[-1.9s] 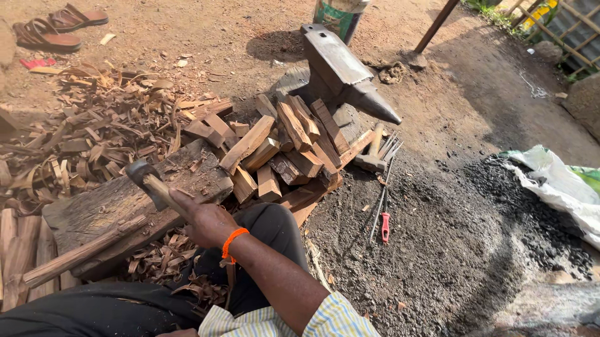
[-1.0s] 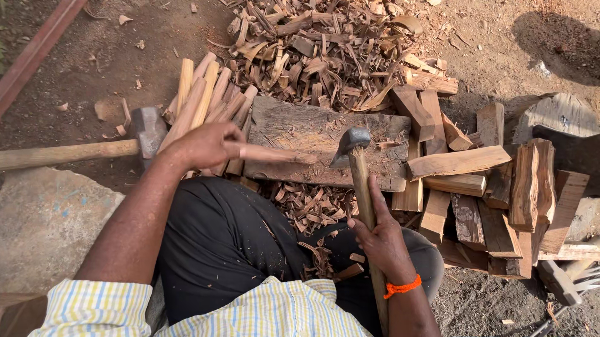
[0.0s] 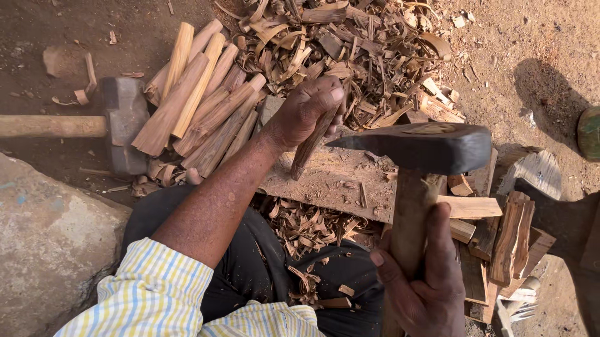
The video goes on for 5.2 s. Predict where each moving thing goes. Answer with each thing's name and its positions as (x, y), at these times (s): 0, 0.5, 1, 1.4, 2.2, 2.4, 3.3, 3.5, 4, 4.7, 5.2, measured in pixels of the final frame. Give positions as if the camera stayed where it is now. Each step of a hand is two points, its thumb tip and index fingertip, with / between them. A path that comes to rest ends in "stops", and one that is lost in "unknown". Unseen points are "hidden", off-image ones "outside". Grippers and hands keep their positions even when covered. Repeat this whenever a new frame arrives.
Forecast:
wooden-handled adze: (412, 211) (413, 208) (359, 216) (345, 207) (349, 218) (347, 215) (402, 207) (424, 209) (433, 212) (365, 202) (360, 205)
dark brown wooden stick: (315, 136) (311, 139) (305, 154) (304, 147) (313, 148) (317, 151) (316, 158) (318, 155) (314, 154) (312, 148) (308, 150)
left hand: (339, 93)/(337, 110) (339, 95)/(338, 110) (345, 107)/(338, 120) (342, 108)/(336, 122) (341, 96)/(342, 103) (344, 100)/(347, 112) (341, 111)/(347, 121) (342, 110)/(346, 121) (338, 112)/(343, 123) (335, 104)/(340, 118) (337, 103)/(342, 117)
right hand: (377, 257)/(434, 208) (377, 252)/(436, 206) (340, 258)/(373, 205) (331, 248)/(359, 194) (335, 250)/(360, 206) (332, 250)/(359, 207) (378, 253)/(444, 196) (377, 258)/(440, 199) (388, 272)/(449, 213) (356, 246)/(400, 193) (348, 245)/(382, 188)

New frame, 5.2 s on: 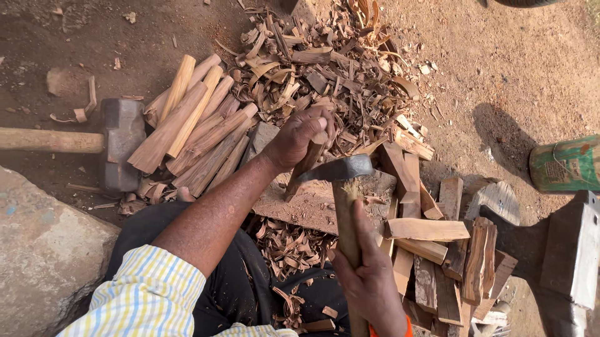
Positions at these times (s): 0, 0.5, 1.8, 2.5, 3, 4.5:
wooden-handled adze: (348, 215) (347, 211) (355, 222) (328, 226) (326, 228) (436, 231)
left hand: (326, 125)/(329, 137) (322, 119)/(328, 131) (314, 119)/(322, 130) (314, 109)/(318, 131) (317, 108)/(321, 128) (324, 140)/(327, 153)
right hand: (338, 253)/(367, 199) (333, 250)/(360, 196) (336, 256)/(368, 207) (322, 265)/(337, 214) (318, 262)/(333, 213) (387, 268)/(462, 222)

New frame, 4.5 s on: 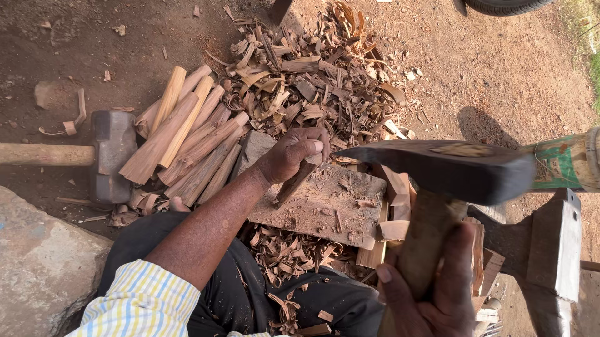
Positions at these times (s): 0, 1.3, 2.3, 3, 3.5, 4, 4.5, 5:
wooden-handled adze: (428, 234) (399, 222) (319, 229) (325, 229) (343, 219) (327, 223) (316, 223) (308, 222)
dark brown wooden stick: (299, 178) (288, 170) (274, 176) (290, 154) (286, 162) (287, 164) (285, 164) (281, 164)
left hand: (318, 146)/(321, 159) (307, 129)/(311, 141) (253, 186)/(269, 163) (315, 132)/(309, 126) (317, 133)/(303, 140) (316, 133)/(305, 138) (310, 132)/(302, 140) (304, 129)/(294, 149)
right hand: (383, 271)/(453, 225) (350, 260)/(391, 206) (311, 254)/(330, 204) (316, 258)/(338, 210) (329, 251)/(362, 200) (320, 256)/(347, 207) (312, 256)/(331, 205) (304, 255)/(321, 206)

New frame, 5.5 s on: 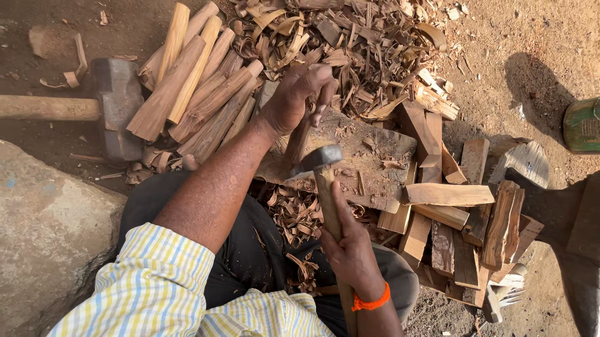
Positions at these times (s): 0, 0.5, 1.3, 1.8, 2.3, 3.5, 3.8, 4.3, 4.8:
wooden-handled adze: (327, 197) (392, 201) (379, 192) (380, 196) (381, 196) (326, 201) (341, 196) (345, 187) (350, 185)
left hand: (323, 75)/(324, 102) (349, 96)/(336, 99) (342, 92)/(330, 95) (336, 88)/(326, 92) (334, 84)/(322, 91) (328, 84)/(323, 95) (331, 76)/(321, 91) (344, 89)/(331, 98) (342, 90)/(327, 97)
right hand: (318, 229)/(337, 176) (365, 235)/(418, 185) (356, 230)/(388, 179) (357, 235)/(386, 183) (354, 230)/(388, 181) (321, 229)/(333, 181) (327, 234)/(352, 184) (333, 221)/(354, 167) (334, 226)/(359, 170)

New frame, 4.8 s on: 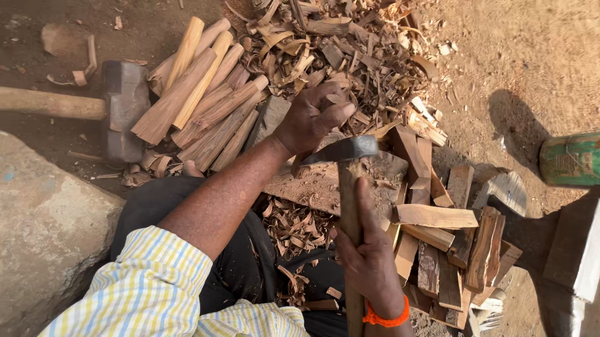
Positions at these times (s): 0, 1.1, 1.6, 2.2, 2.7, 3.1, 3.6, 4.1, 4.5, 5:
wooden-handled adze: (350, 197) (372, 205) (362, 206) (388, 205) (375, 207) (350, 204) (349, 195) (350, 200) (338, 204) (330, 209)
left hand: (346, 107)/(331, 112) (340, 98)/(326, 104) (340, 94)/(324, 102) (329, 95)/(326, 118) (331, 93)/(330, 113) (339, 95)/(328, 108) (345, 103)/(335, 115) (339, 102)/(329, 116) stops
right hand: (334, 235)/(358, 182) (351, 242)/(383, 191) (340, 238)/(368, 187) (364, 240)/(410, 192) (356, 240)/(395, 198) (337, 236)/(358, 190) (337, 232)/(358, 178) (335, 236)/(359, 183) (327, 232)/(347, 180) (322, 240)/(338, 190)

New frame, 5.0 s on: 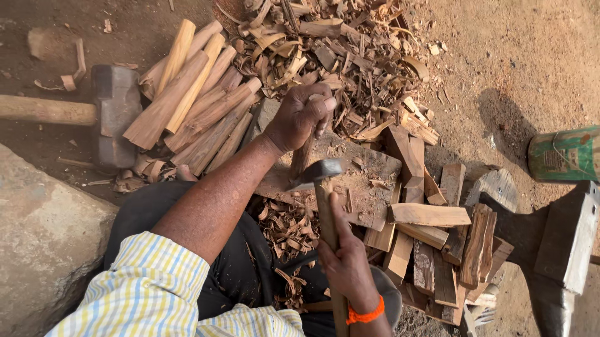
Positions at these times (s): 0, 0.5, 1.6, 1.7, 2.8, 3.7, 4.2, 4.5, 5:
wooden-handled adze: (326, 211) (342, 204) (363, 207) (367, 211) (358, 210) (369, 198) (363, 198) (360, 198) (387, 207)
dark brown wooden stick: (305, 145) (305, 149) (305, 139) (304, 141) (307, 137) (303, 131) (304, 130) (306, 133) (302, 136)
left hand: (332, 102)/(324, 119) (328, 103)/(322, 128) (323, 93)/(318, 118) (324, 96)/(318, 121) (335, 94)/(324, 102) (320, 80)/(307, 77) (326, 83)/(301, 74) (323, 85)/(301, 73) (322, 79)/(314, 84)
right hand: (319, 241)/(334, 192) (330, 237)/(349, 183) (343, 244)/(367, 195) (349, 243)/(385, 197) (343, 237)/(375, 193) (354, 231)/(386, 188) (343, 229)/(373, 185) (337, 226)/(365, 182) (363, 241)/(397, 194)

